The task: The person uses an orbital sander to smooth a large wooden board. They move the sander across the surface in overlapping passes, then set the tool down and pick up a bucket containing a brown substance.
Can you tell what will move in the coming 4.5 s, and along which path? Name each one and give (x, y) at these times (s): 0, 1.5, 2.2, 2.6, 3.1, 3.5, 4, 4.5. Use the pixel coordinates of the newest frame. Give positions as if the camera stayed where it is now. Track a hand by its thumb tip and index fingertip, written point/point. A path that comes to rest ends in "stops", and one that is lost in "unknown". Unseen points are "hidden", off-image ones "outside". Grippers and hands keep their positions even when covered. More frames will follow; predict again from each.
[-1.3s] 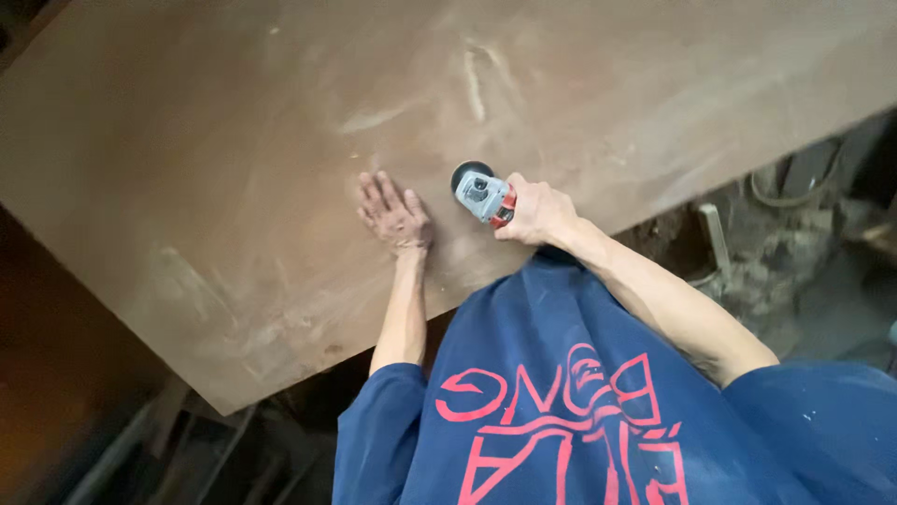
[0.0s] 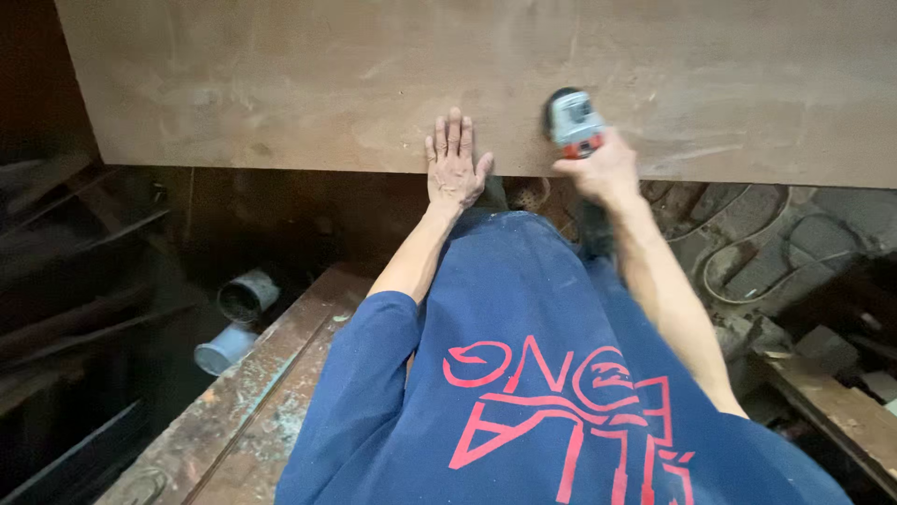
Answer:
grey and red corded sander: (583, 147) (485, 18) outside outside outside outside (420, 16) (640, 125)
left hand: (488, 157)/(464, 117) (439, 30)/outside (448, 28)/outside (400, 10)/outside (328, 24)/outside (333, 28)/outside (331, 31)/(289, 0) (458, 132)/(442, 82)
right hand: (553, 167)/(589, 140) (460, 30)/(504, 14) outside outside outside outside (404, 36)/(440, 7) (618, 124)/(641, 117)

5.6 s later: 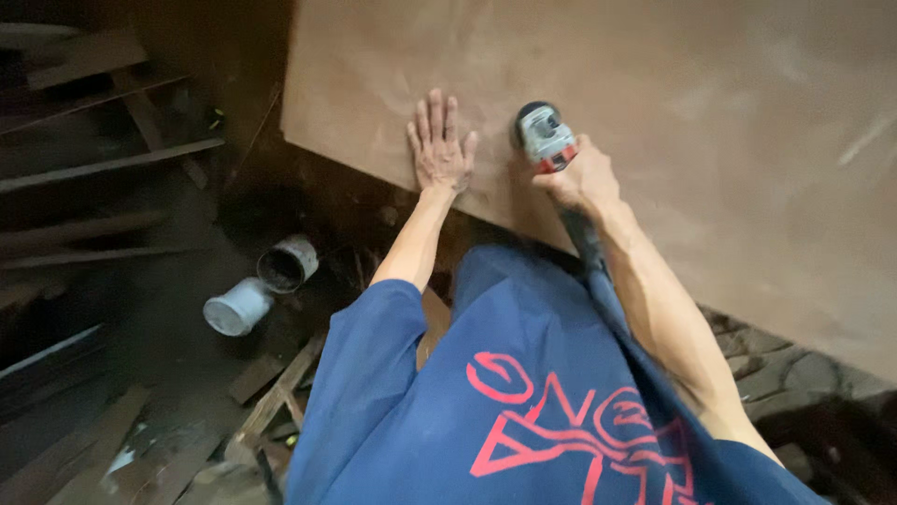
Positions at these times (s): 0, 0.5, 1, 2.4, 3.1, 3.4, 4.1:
grey and red corded sander: (559, 166) (503, 10) outside outside (647, 120) (714, 239) (826, 366)
left hand: (474, 137)/(450, 98) (435, 65)/(395, 26) (441, 57)/(401, 20) (360, 75)/(306, 61) (419, 80)/(375, 33) (541, 135)/(544, 75) (661, 243)/(678, 192)
right hand: (537, 182)/(568, 155) (476, 20)/(494, 8) outside outside (623, 115)/(647, 109) (706, 216)/(716, 219) (824, 356)/(836, 359)

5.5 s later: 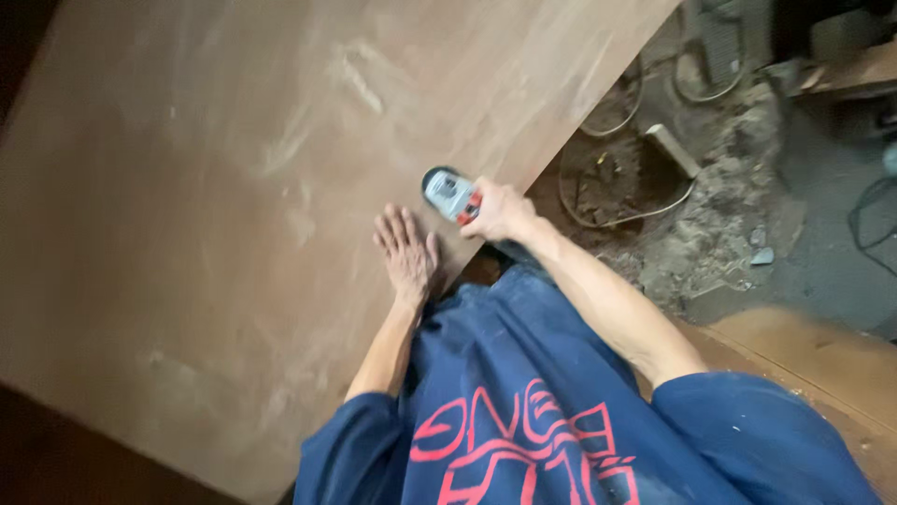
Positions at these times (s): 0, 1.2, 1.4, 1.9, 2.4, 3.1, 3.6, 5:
grey and red corded sander: (474, 213) outside outside (594, 27) (504, 126) (443, 96) (357, 30) (325, 93)
left hand: (436, 236)/(405, 210) (617, 36)/(561, 3) (613, 41)/(564, 2) (525, 120)/(476, 109) (444, 194)/(399, 199) (408, 171)/(359, 172) (412, 169)/(361, 170) (380, 166)/(337, 178)
right hand: (465, 234)/(479, 193) outside outside (582, 54)/(570, 11) (509, 151)/(504, 109) (439, 123)/(433, 88) (350, 57)/(345, 37) (322, 118)/(315, 98)

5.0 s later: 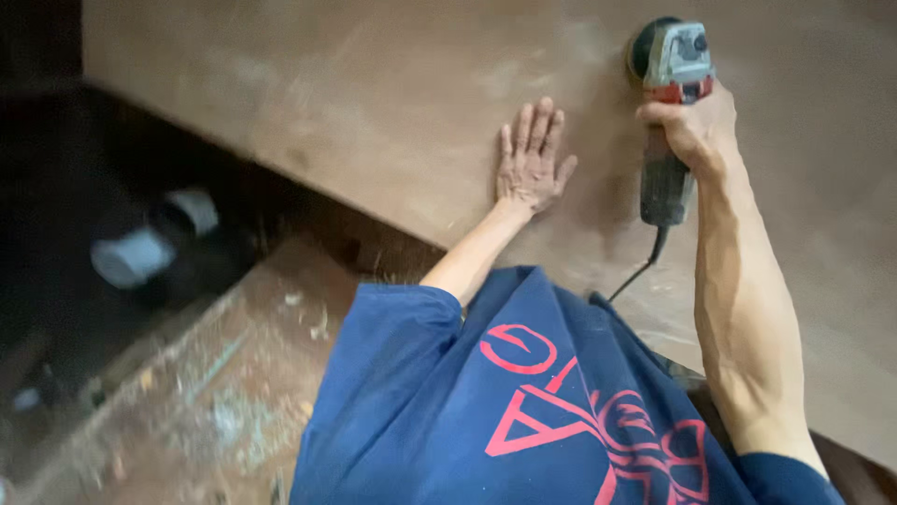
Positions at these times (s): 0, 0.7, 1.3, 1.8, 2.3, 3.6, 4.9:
grey and red corded sander: (673, 112) (547, 190) (536, 282) (521, 300) (387, 236) (454, 338) outside
left hand: (574, 162)/(557, 113) (406, 183)/(371, 156) (436, 225)/(418, 194) (425, 244)/(438, 209) (300, 181)/(289, 139) (393, 269)/(409, 247) (531, 501)/(529, 487)
right hand: (644, 112)/(662, 94) (518, 194)/(535, 173) (513, 286)/(539, 261) (500, 295)/(530, 275) (365, 244)/(407, 233) (464, 327)/(466, 316) outside

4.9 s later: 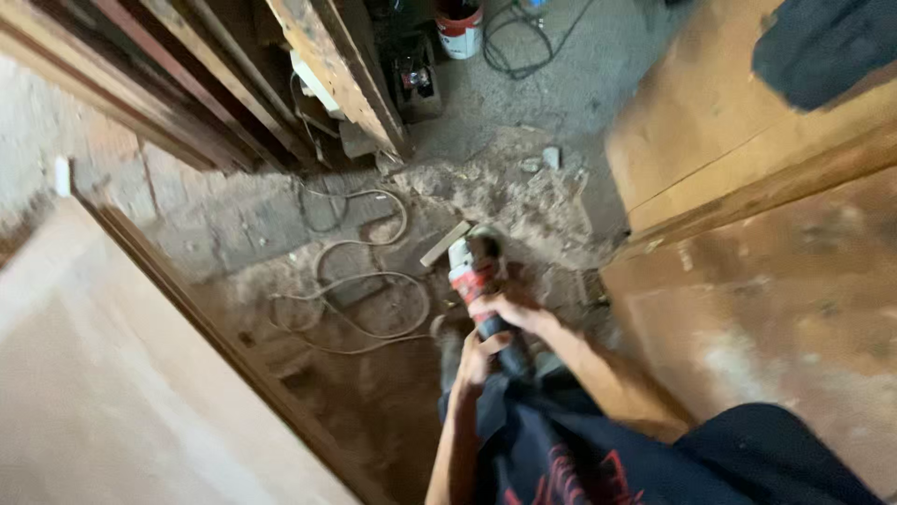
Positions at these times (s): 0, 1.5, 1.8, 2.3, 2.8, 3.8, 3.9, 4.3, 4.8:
grey and red corded sander: (479, 295) outside outside outside outside (576, 19) stops
left hand: (505, 337)/(505, 327) outside/(586, 8) outside outside outside outside outside outside outside
right hand: (475, 306)/(475, 305) outside outside outside outside (569, 26)/(592, 17) (574, 21)/(592, 15) outside outside

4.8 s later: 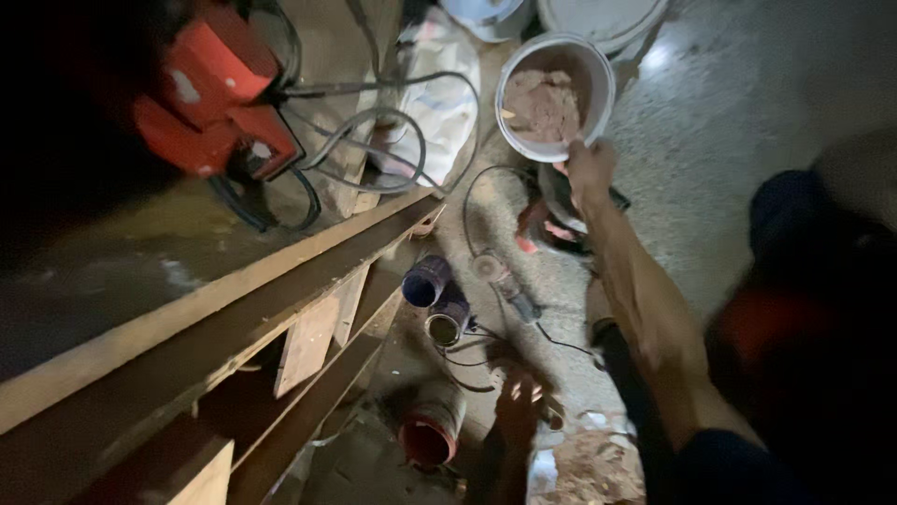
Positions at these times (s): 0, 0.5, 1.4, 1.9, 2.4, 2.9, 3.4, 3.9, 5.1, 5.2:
white bucket of brown filler: (555, 98) (624, 348) outside outside outside outside outside outside outside outside
left hand: (540, 357)/(536, 352) (582, 408)/(542, 386) outside outside outside outside outside outside outside outside
right hand: (574, 141)/(579, 138) (657, 397)/(666, 399) outside outside outside outside outside outside outside outside

